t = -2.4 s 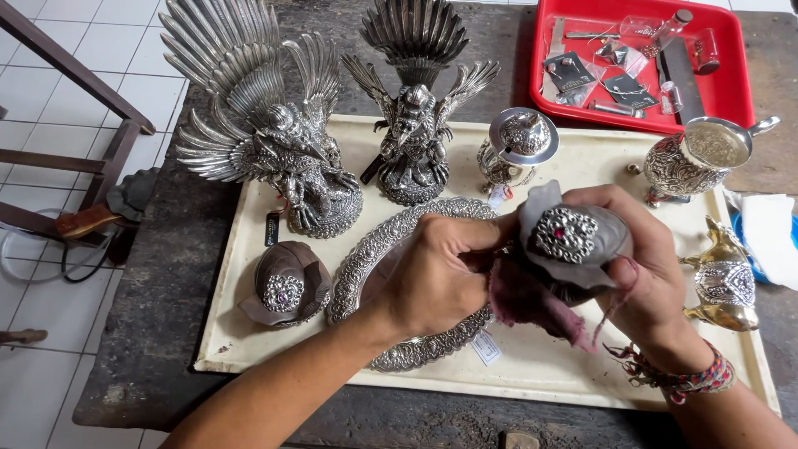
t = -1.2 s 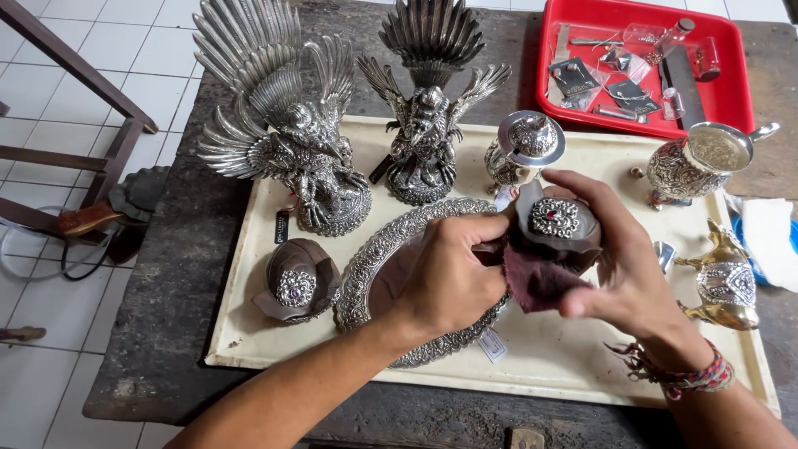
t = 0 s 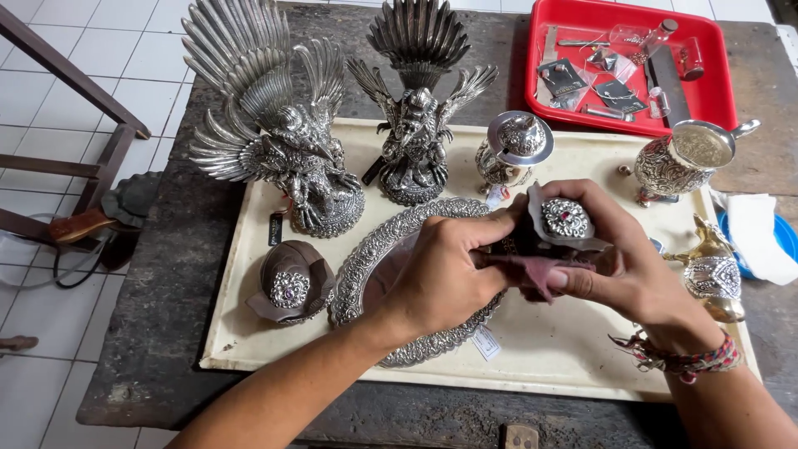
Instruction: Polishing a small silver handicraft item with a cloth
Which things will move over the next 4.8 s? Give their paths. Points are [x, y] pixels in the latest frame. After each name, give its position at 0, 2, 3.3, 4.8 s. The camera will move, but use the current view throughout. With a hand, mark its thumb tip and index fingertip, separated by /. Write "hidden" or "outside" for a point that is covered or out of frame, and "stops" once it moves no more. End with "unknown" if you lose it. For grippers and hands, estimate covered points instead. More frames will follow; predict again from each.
dark carved miniature headdress with silver ornament and red gem: [560, 228] [544, 224] [540, 237] [542, 240]
maroon polishing cloth: [539, 271] [527, 267] [526, 287] [523, 288]
left hand: [539, 271]/[541, 226] [518, 259]/[530, 183] [530, 291]/[534, 196] [520, 278]/[538, 208]
right hand: [542, 275]/[541, 201] [591, 362]/[646, 291] [538, 295]/[542, 207] [539, 301]/[542, 208]

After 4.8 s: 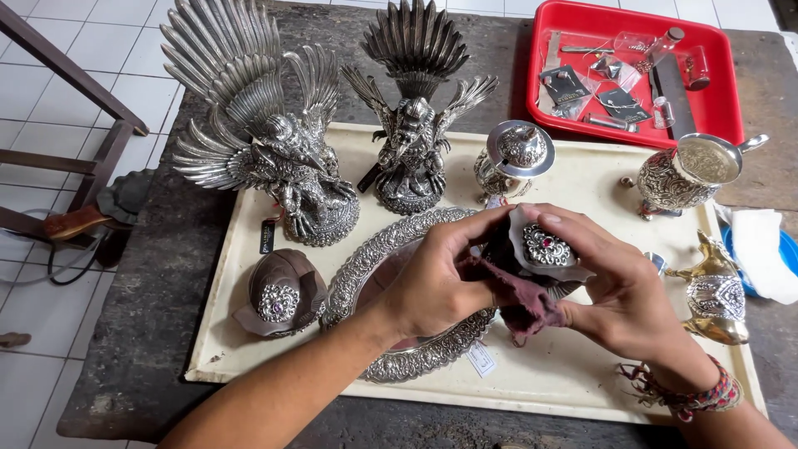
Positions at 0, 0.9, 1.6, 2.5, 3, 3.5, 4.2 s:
dark carved miniature headdress with silver ornament and red gem: [542, 252] [548, 254] [549, 254] [555, 258] [549, 259] [562, 261] [569, 259]
maroon polishing cloth: [521, 301] [517, 295] [521, 298] [529, 307] [531, 307] [539, 295] [551, 294]
left hand: [519, 291]/[539, 218] [515, 283]/[539, 209] [518, 286]/[542, 211] [504, 282]/[541, 218] [531, 298]/[535, 240] [531, 275]/[538, 245] [529, 271]/[548, 224]
right hand: [538, 314]/[542, 218] [540, 319]/[551, 220] [549, 317]/[549, 218] [553, 327]/[558, 215] [530, 350]/[544, 218] [521, 307]/[542, 222] [528, 293]/[550, 225]

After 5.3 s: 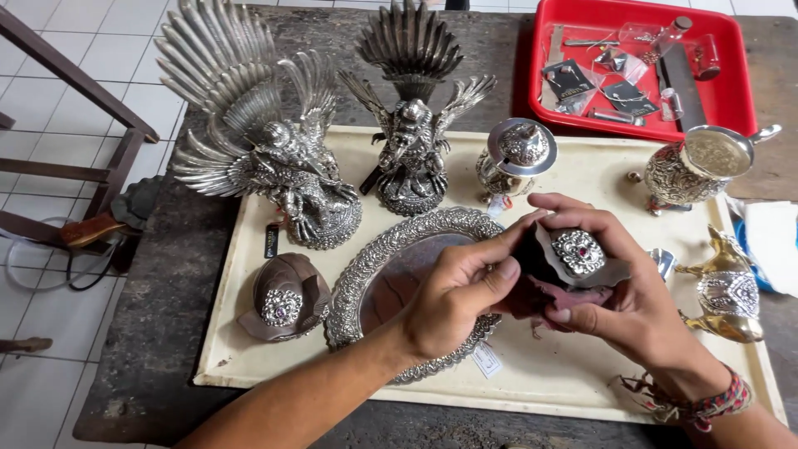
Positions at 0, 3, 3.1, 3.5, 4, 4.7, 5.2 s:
dark carved miniature headdress with silver ornament and red gem: [571, 261] [554, 240] [564, 249] [541, 231] [547, 234] stops
maroon polishing cloth: [556, 301] [527, 282] [517, 274] [532, 287] [521, 280] [518, 280] [523, 285]
left hand: [517, 265]/[544, 218] [519, 262]/[535, 203] [508, 261]/[528, 199] [511, 268]/[525, 220] [516, 258]/[521, 189] [529, 273]/[526, 196] [515, 262]/[527, 203]

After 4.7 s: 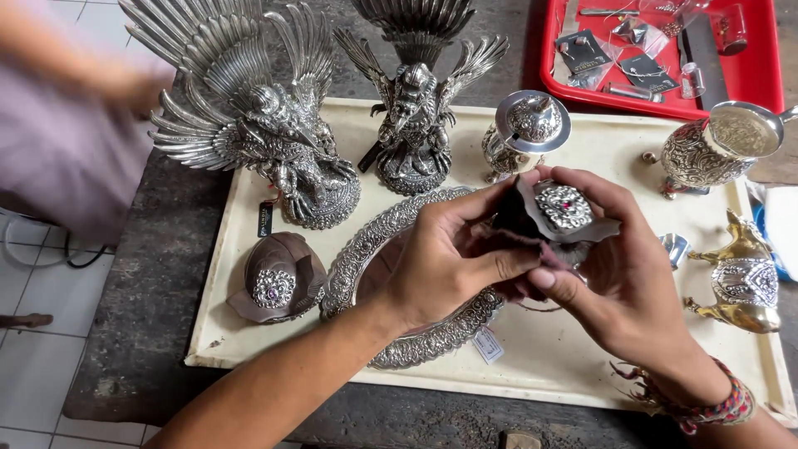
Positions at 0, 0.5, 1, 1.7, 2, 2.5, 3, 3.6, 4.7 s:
dark carved miniature headdress with silver ornament and red gem: [557, 218] [560, 217] [567, 223] [575, 237] [567, 223] [572, 229] [543, 225] [565, 243] [565, 243]
maroon polishing cloth: [524, 264] [530, 270] [519, 263] [507, 272] [519, 282] [513, 270] [519, 288] [507, 299] [537, 233]
left hand: [536, 257]/[536, 175] [523, 245]/[536, 182] [513, 216]/[542, 174] [507, 228]/[533, 186] [535, 267]/[545, 179] [516, 231]/[540, 184] [557, 288]/[548, 222] [520, 262]/[543, 222] [530, 248]/[524, 225]
right hand: [537, 275]/[563, 178] [547, 280]/[565, 171] [550, 298]/[571, 173] [559, 318]/[581, 184] [551, 302]/[574, 172] [559, 312]/[581, 174] [536, 297]/[560, 184] [551, 329]/[576, 193] [530, 293]/[568, 192]

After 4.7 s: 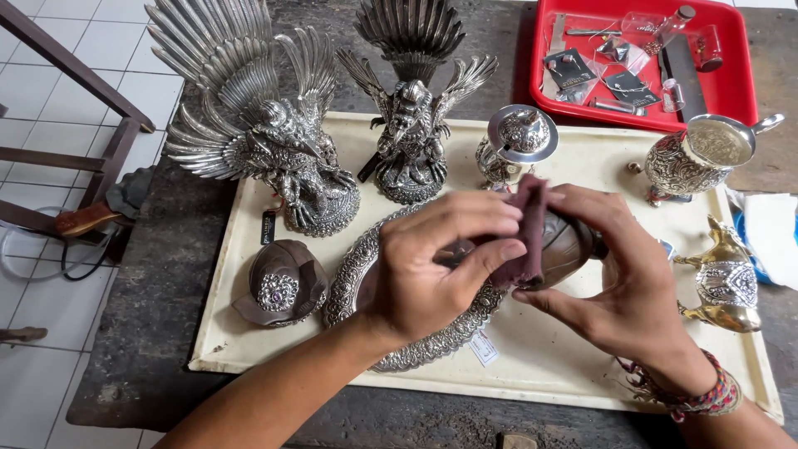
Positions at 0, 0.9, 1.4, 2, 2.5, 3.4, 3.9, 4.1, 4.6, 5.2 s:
dark carved miniature headdress with silver ornament and red gem: [552, 247] [551, 245] [551, 251] [543, 251] [544, 252] [542, 265] [554, 266] [535, 269] [544, 269] [538, 271]
maroon polishing cloth: [524, 237] [515, 244] [512, 256] [514, 258] [511, 259] [520, 262] [518, 277] [514, 283] [521, 283] [508, 283]
left hand: [518, 251]/[512, 229] [526, 256]/[514, 159] [520, 271]/[538, 194] [529, 263]/[531, 212] [525, 265]/[533, 219] [542, 282]/[530, 227] [537, 297]/[556, 230] [539, 289]/[534, 241] [541, 305]/[543, 241] [539, 284]/[532, 247]
right hand: [520, 295]/[554, 200] [521, 286]/[556, 207] [526, 284]/[553, 202] [507, 290]/[550, 210] [504, 290]/[548, 213] [516, 304]/[553, 226] [517, 318]/[559, 220] [518, 290]/[546, 223] [520, 313]/[553, 228] [515, 301]/[546, 227]

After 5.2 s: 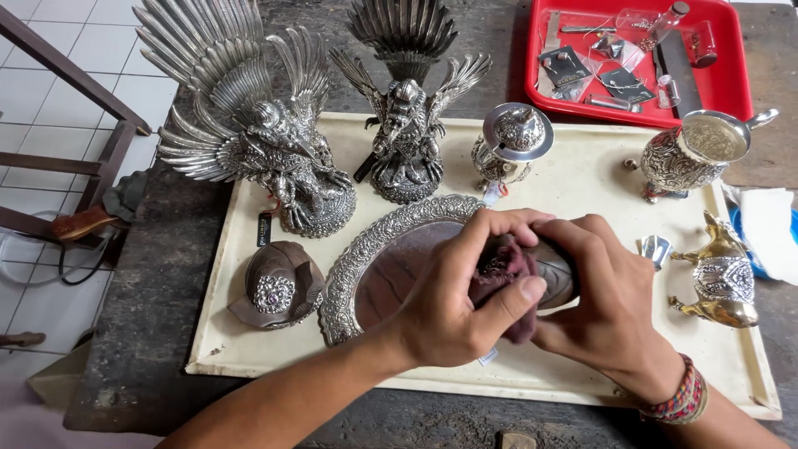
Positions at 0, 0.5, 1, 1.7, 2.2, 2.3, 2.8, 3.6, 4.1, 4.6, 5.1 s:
dark carved miniature headdress with silver ornament and red gem: [536, 269] [565, 272] [550, 272] [554, 261] [574, 247] [573, 241] [557, 243] [535, 254] [534, 248] [549, 252] [549, 251]
maroon polishing cloth: [506, 282] [520, 263] [508, 246] [501, 242] [495, 235] [505, 220] [520, 264] [531, 285] [522, 280] [524, 276] [524, 265]
left hand: [537, 283]/[529, 246] [521, 279]/[554, 211] [516, 247]/[546, 202] [514, 244]/[546, 200] [503, 232]/[500, 225] [493, 226]/[494, 209] [523, 265]/[484, 218] [544, 288]/[539, 211] [535, 278]/[536, 211] [528, 275]/[538, 205] [522, 263]/[534, 205]
right hand: [513, 299]/[543, 225] [518, 313]/[563, 217] [515, 303]/[556, 222] [523, 302]/[564, 213] [526, 287]/[583, 198] [527, 283]/[586, 196] [519, 298]/[568, 206] [515, 277]/[547, 218] [508, 288]/[556, 213] [518, 306]/[562, 212] [512, 301]/[561, 214]

